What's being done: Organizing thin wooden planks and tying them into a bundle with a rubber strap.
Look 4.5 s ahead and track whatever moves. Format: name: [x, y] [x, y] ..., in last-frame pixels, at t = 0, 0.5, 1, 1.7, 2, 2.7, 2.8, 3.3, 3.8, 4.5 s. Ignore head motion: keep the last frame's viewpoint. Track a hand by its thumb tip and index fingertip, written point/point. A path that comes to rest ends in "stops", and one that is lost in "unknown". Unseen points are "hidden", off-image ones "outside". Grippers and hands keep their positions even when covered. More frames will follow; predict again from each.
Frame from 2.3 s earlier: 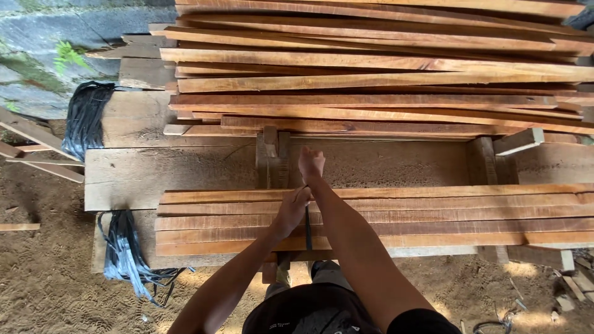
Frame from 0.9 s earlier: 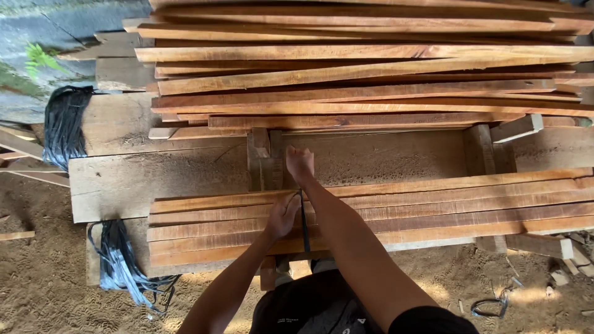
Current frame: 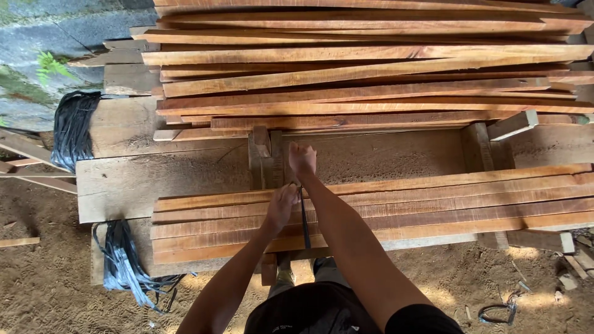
left hand: [293, 184]/[292, 201] [293, 183]/[296, 203] [300, 171]/[295, 185] [287, 159]/[290, 170] [288, 164]/[294, 169] [299, 177]/[295, 191] [299, 176]/[296, 189] [304, 177]/[302, 186] [303, 184]/[299, 169] [306, 188]/[301, 185]
right hand: [296, 155]/[295, 160] [294, 154]/[294, 162] [319, 153]/[317, 165] [302, 199]/[303, 192] [302, 200]/[305, 193] [301, 202]/[303, 195] [300, 203]/[301, 194] [313, 197]/[310, 200] [313, 181]/[313, 192] [293, 166]/[294, 152]

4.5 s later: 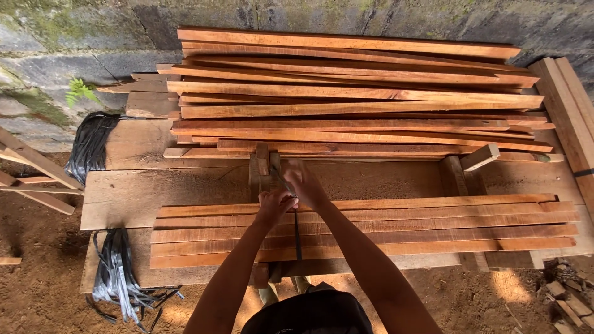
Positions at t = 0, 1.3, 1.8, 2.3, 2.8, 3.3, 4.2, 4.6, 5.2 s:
left hand: [296, 201]/[292, 198] [291, 206]/[281, 197] [291, 204]/[281, 200] [292, 203]/[280, 199] [289, 201]/[285, 199] [296, 208]/[293, 202] [290, 207]/[287, 203] stops
right hand: [285, 174]/[286, 164] [296, 206]/[291, 196] [294, 203]/[291, 197] [293, 202]/[294, 199] [292, 200]/[299, 203] [294, 201]/[295, 203] [297, 199]/[297, 198] [295, 191]/[297, 191] [298, 187]/[299, 182]

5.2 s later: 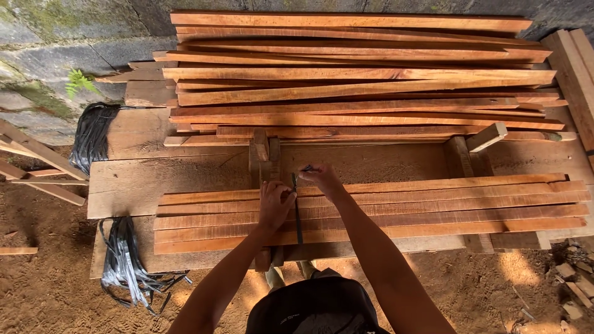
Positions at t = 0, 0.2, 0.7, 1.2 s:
right hand: [298, 175]/[299, 170] [296, 165]/[295, 165] [295, 160]/[294, 167] [295, 178]/[297, 177]

